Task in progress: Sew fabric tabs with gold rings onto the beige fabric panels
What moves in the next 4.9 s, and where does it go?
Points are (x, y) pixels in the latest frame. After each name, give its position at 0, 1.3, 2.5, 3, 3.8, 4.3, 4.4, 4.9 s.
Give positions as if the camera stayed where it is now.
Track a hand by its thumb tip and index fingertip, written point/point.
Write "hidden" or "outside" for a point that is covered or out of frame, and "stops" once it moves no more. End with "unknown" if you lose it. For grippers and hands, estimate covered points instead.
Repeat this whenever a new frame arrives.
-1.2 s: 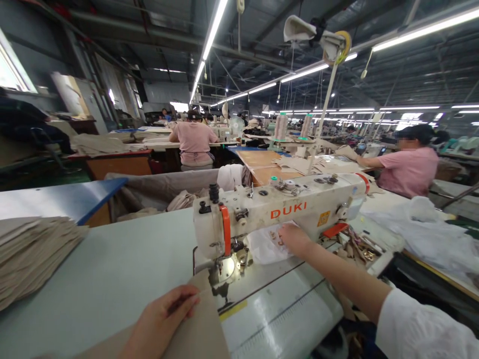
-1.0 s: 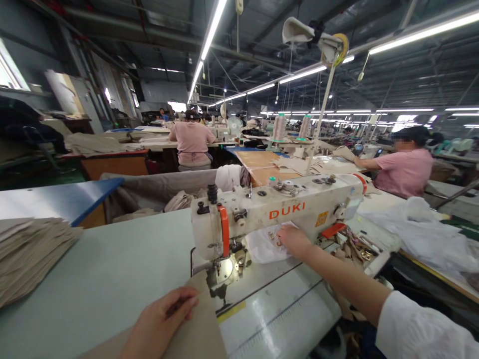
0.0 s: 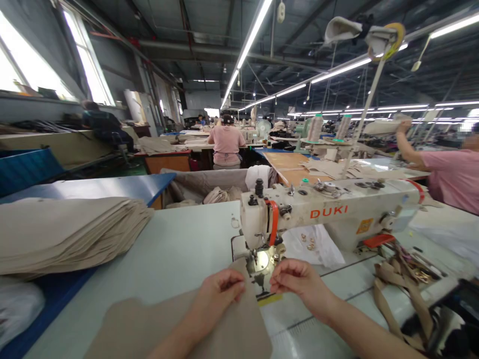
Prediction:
beige fabric panel: (180, 321) (175, 328) (175, 328) (175, 328) (175, 328) (185, 337) (182, 338) (182, 340)
small gold ring: (272, 276) (250, 289) (247, 299) (251, 293) (251, 297) (251, 291) (249, 287) hidden
small beige fabric tab: hidden (247, 291) (244, 301) (247, 293) (248, 298) (255, 289) (253, 285) (254, 279)
left hand: (244, 286)/(244, 288) (251, 291)/(246, 291) (243, 307)/(241, 305) (248, 298)/(240, 299) (242, 300)/(244, 301) (241, 303)/(247, 280) (242, 303)/(247, 281) (249, 287)/(253, 294)
right hand: (275, 275)/(274, 278) (255, 286)/(254, 287) (249, 310)/(251, 305) (255, 295)/(255, 299) (256, 298)/(254, 302) (261, 291)/(263, 292) (257, 289)/(258, 290) (257, 286)/(257, 289)

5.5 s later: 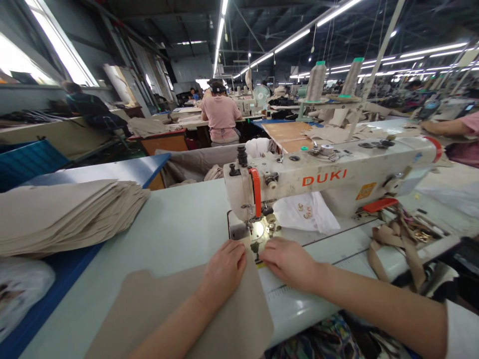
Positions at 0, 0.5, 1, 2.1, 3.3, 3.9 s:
beige fabric panel: (178, 299) (185, 296) (186, 290) (183, 295) (191, 284) (198, 260)
small beige fabric tab: (249, 255) (250, 256) (250, 256) (250, 254) (249, 245) (251, 232)
left hand: (243, 253)/(247, 260) (245, 251)/(248, 259) (248, 252)/(251, 255) (248, 250)/(250, 257) (249, 246)/(253, 249) (249, 233)/(253, 235)
right hand: (265, 264)/(260, 267) (254, 277)/(255, 278) (255, 280)/(255, 282) (255, 270)/(252, 267) (254, 263)/(254, 260) (255, 244)/(253, 244)

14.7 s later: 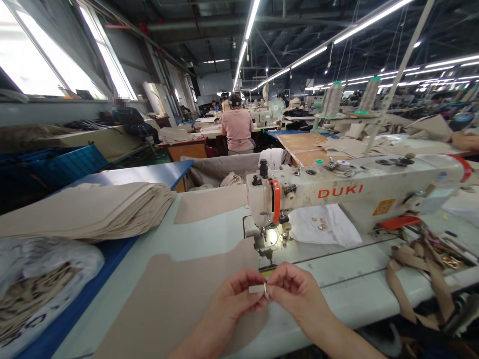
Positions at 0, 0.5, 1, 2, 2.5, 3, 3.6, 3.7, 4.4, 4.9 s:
beige fabric panel: (183, 299) (183, 299) (183, 299) (183, 299) (183, 299) (191, 297) (194, 298) (194, 298) (195, 296) (196, 292)
small gold ring: (266, 289) (264, 298) (265, 292) (267, 287) (266, 284) (257, 262) hidden hidden hidden hidden
small beige fabric tab: (257, 289) (259, 303) (262, 293) (264, 291) (263, 285) (261, 260) (256, 257) stops
left hand: (269, 290)/(267, 287) (264, 301)/(262, 301) (256, 300)/(258, 300) (262, 292)/(257, 290) (257, 283)/(256, 278) (249, 267)/(252, 254) (254, 258)/(256, 265) stops
right hand: (265, 289)/(272, 290) (267, 301)/(268, 299) (273, 298)/(272, 307) (269, 290)/(265, 291) (277, 287)/(271, 295) (266, 264)/(266, 266) (259, 260)/(257, 262) (259, 260)/(257, 262) (276, 288)/(270, 285) (261, 276)/(261, 275)

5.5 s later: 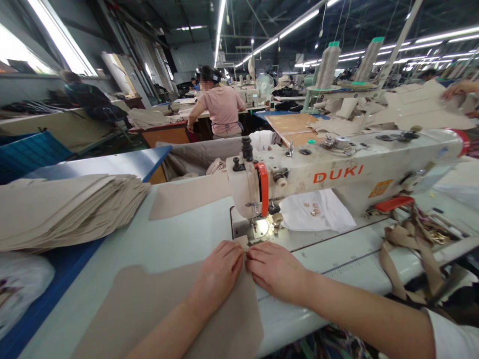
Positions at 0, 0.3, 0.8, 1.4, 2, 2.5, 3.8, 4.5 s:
beige fabric panel: (172, 301) (174, 297) (177, 293) (176, 295) (185, 281) (199, 258) (190, 271) (197, 261)
small beige fabric tab: (245, 252) (246, 253) (246, 252) (246, 250) (251, 242) (255, 229) stops
left hand: (242, 254)/(247, 259) (243, 254)/(247, 258) (244, 252)/(249, 256) (243, 253)/(249, 255) (248, 247)/(254, 246) (254, 232)/(258, 233) (251, 242)/(258, 232) (250, 240)/(256, 232)
right hand: (249, 273)/(248, 271) (250, 274)/(248, 272) (249, 274)/(249, 274) (250, 271)/(246, 266) (255, 262)/(253, 258) (260, 246)/(255, 243) (260, 254)/(256, 250) unknown

